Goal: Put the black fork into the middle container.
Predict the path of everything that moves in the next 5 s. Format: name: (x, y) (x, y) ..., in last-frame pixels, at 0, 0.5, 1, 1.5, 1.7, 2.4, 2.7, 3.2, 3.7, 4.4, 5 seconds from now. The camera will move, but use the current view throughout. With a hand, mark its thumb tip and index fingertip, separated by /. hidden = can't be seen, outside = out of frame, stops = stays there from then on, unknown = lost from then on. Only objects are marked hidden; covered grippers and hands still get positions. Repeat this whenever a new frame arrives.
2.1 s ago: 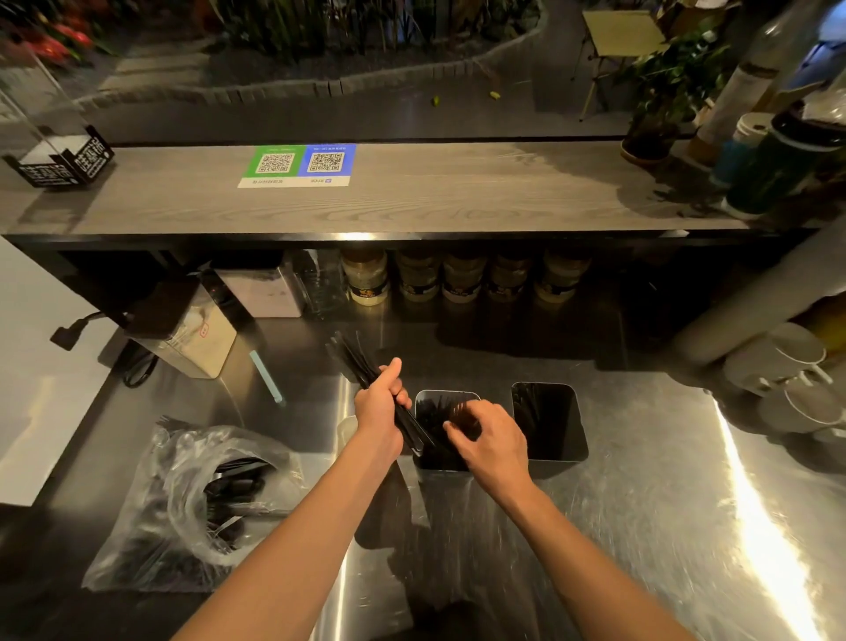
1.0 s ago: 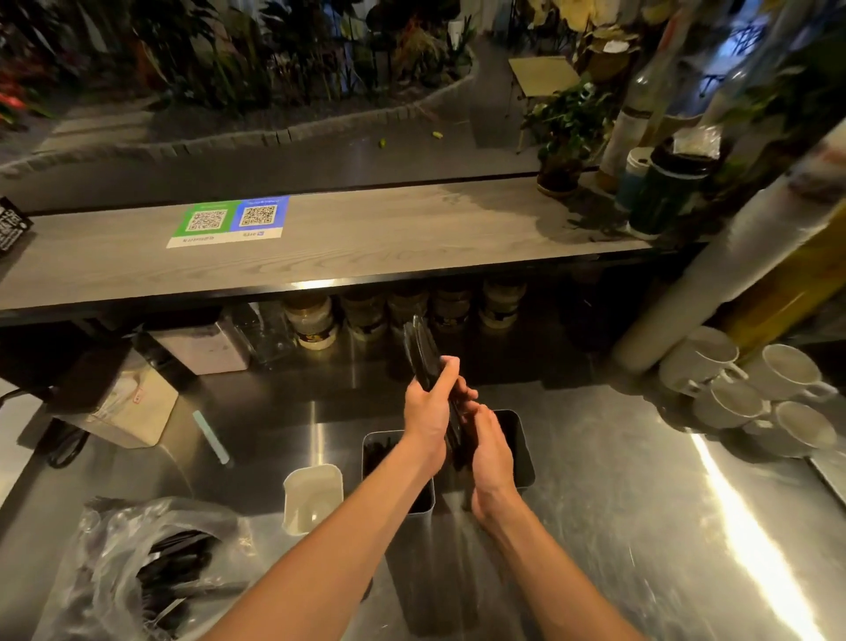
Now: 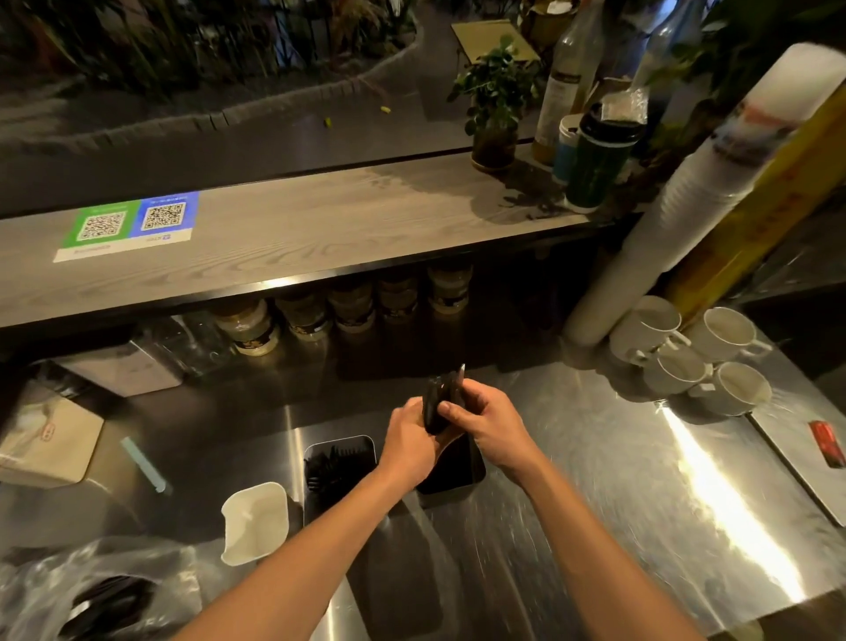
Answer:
bunch of black plastic knives: (443, 403) (441, 423) hidden hidden hidden hidden hidden hidden hidden hidden hidden
left hand: (440, 413)/(448, 411) (439, 438)/(422, 422) (425, 450)/(420, 424) (360, 446)/(362, 433) (327, 471)/(326, 460) (288, 501)/(288, 489) (212, 516)/(212, 509) (45, 601)/(29, 594) (19, 625)/(9, 598) (8, 608)/(9, 603) (5, 613)/(10, 605)
right hand: (442, 404)/(433, 392) (441, 424)/(436, 417) (439, 436)/(437, 407) (379, 453)/(375, 425) (346, 483)/(342, 448) (313, 483)/(312, 451) (218, 509)/(220, 498) (87, 611)/(90, 607) (75, 605)/(71, 575) (85, 612)/(98, 565) (81, 631)/(106, 592)

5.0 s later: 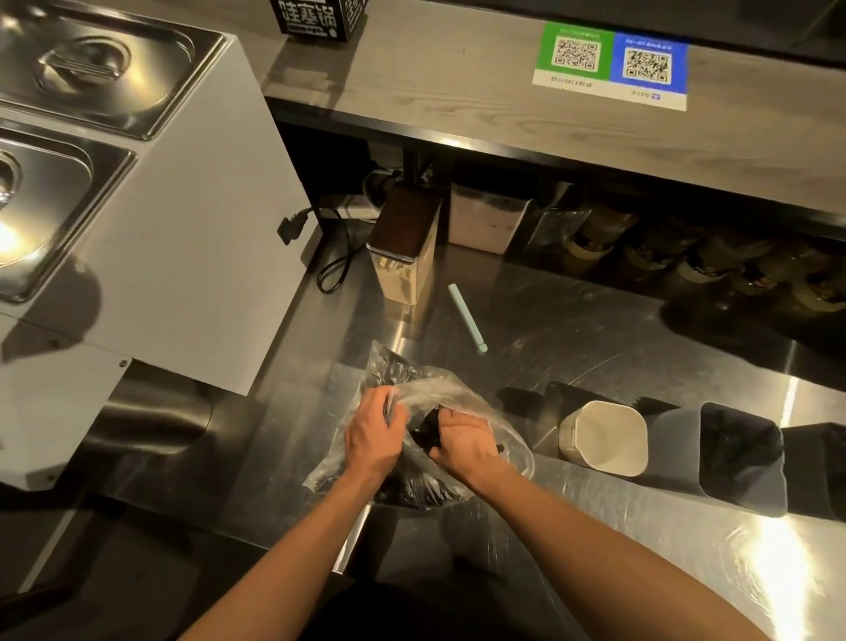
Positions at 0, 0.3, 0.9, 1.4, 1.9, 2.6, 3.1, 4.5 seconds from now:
bunch of black plastic forks: hidden hidden (463, 439) (474, 446) (476, 446) (470, 450) (483, 440) (570, 438)
left hand: (402, 401)/(400, 395) (405, 403)/(403, 396) (410, 414)/(407, 395) (420, 422)/(416, 395) (415, 432)/(433, 423) (423, 433)/(427, 420) (425, 407)/(430, 401) (504, 401)/(489, 383)
right hand: (432, 440)/(442, 416) (433, 436)/(446, 405) (463, 436)/(458, 415) (465, 441)/(464, 427) (482, 442)/(475, 425) (481, 459)/(477, 442) (498, 458)/(489, 441) (545, 436)/(573, 466)

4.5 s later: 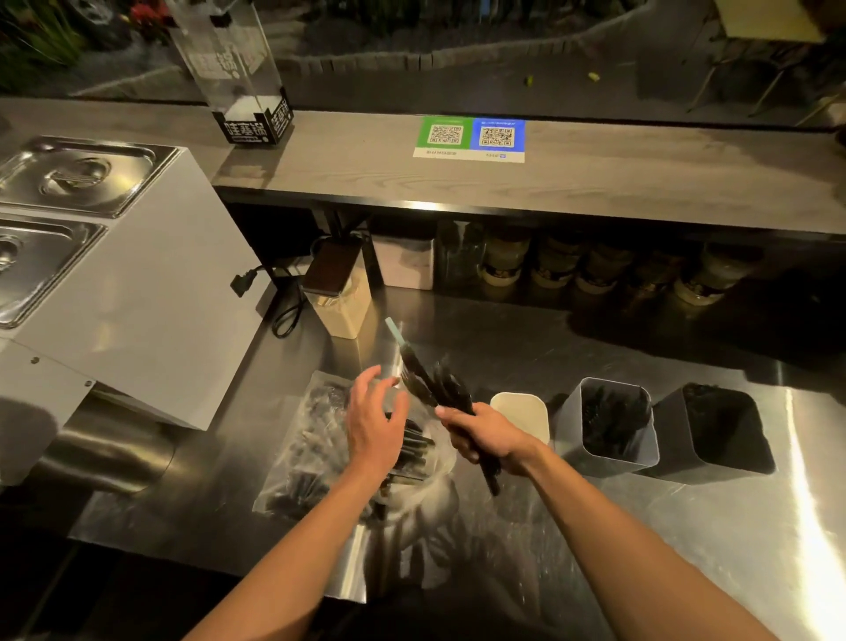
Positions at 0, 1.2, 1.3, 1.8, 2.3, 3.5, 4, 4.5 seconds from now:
bunch of black plastic forks: (453, 407) (568, 377) (578, 372) (628, 371) (633, 365) (617, 384) (617, 387) (638, 381)
left hand: (405, 388)/(398, 379) (591, 342)/(596, 358) (606, 345)/(610, 361) (654, 359)/(640, 375) (633, 388)/(618, 380) (641, 393)/(631, 390) (645, 393)/(629, 388) (639, 387)/(644, 384)
right hand: (435, 409)/(456, 429) (621, 379)/(574, 384) (625, 387)/(589, 388) (677, 365)/(671, 357) (669, 366)/(662, 350) (659, 404)/(652, 391) (666, 398)/(663, 359) (669, 365)/(662, 353)

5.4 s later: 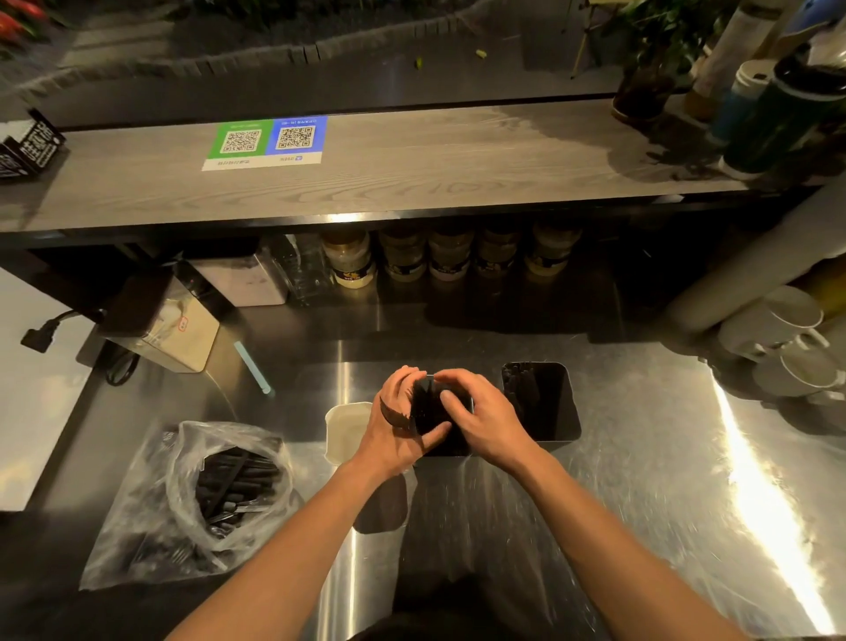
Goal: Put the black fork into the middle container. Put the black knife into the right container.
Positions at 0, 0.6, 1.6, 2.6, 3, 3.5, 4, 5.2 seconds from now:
left hand: (452, 422)/(424, 376) (443, 433)/(424, 383) (424, 412)/(414, 394) (416, 408)/(419, 394) (399, 398)/(401, 386) (315, 425)/(319, 413) (200, 472)/(207, 459) (182, 489)/(186, 483)
right hand: (443, 390)/(435, 375) (410, 405)/(411, 382) (451, 407)/(451, 378) (438, 412)/(439, 385) (425, 406)/(422, 390) (328, 426)/(326, 418) (215, 477)/(215, 476) (226, 480)/(240, 461)

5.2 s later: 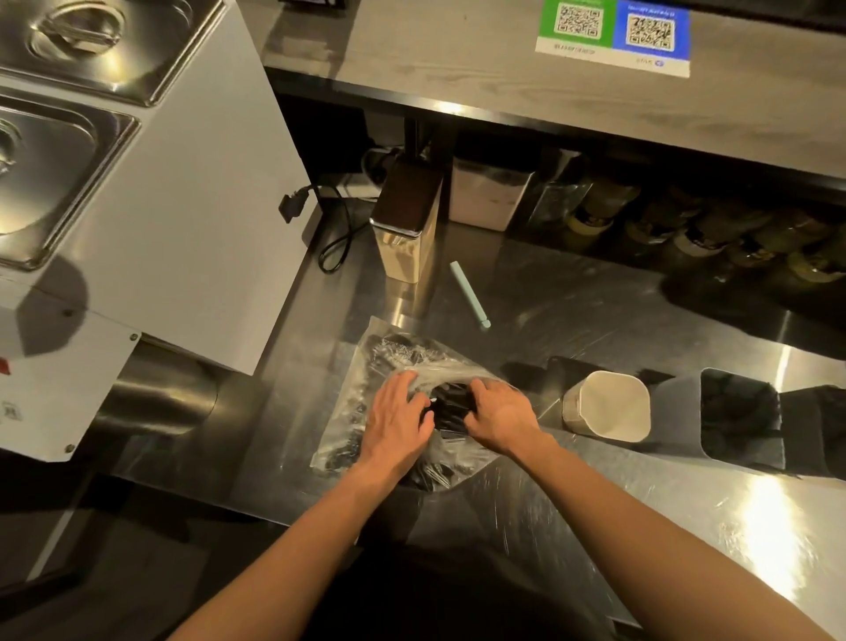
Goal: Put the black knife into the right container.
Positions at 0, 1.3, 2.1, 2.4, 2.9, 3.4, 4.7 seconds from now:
bunch of black plastic knives: hidden hidden (455, 409) (472, 407) (496, 403) (522, 391) (452, 357)
left hand: (429, 408)/(426, 402) (426, 417)/(431, 391) (428, 413)/(436, 388) (431, 399)/(435, 379) (436, 390)/(440, 371) (444, 370)/(444, 362) (470, 333)/(480, 343)
right hand: (466, 410)/(471, 393) (452, 408)/(453, 394) (464, 412)/(464, 404) (490, 407)/(484, 399) (518, 420)/(516, 421) (517, 411)/(520, 417) (493, 360)/(483, 348)

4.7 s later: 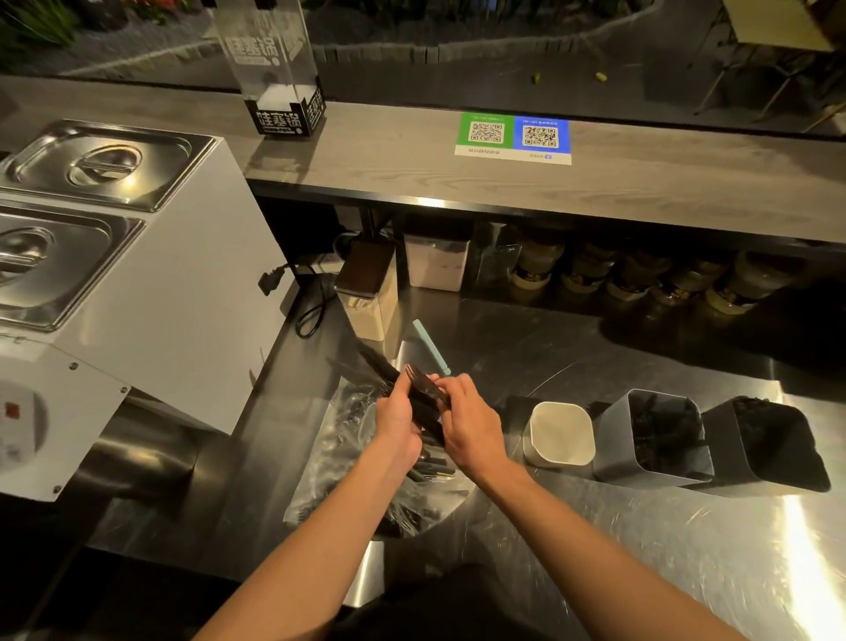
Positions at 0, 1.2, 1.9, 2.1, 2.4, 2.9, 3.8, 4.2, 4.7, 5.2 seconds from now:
bunch of black plastic knives: (403, 394) (517, 403) (642, 394) (650, 391) (671, 381) (729, 372) (840, 376) (845, 380) (807, 415) hidden
small bunch of black plastic forks: (427, 389) (574, 371) (717, 406) (695, 430) hidden hidden hidden hidden hidden hidden
left hand: (418, 372)/(428, 381) (513, 368)/(528, 389) (659, 369)/(659, 385) (672, 369)/(675, 382) (701, 371)/(691, 382) (754, 338)/(759, 352) outside (840, 401)/(842, 403) (782, 429)/(771, 386) (796, 431)/(791, 407)
right hand: (437, 393)/(430, 384) (578, 390)/(572, 387) (697, 412)/(692, 415) (679, 439)/(684, 419) (695, 431)/(687, 418) (797, 384)/(757, 375) outside outside (832, 419)/(821, 402) (821, 426)/(806, 410)

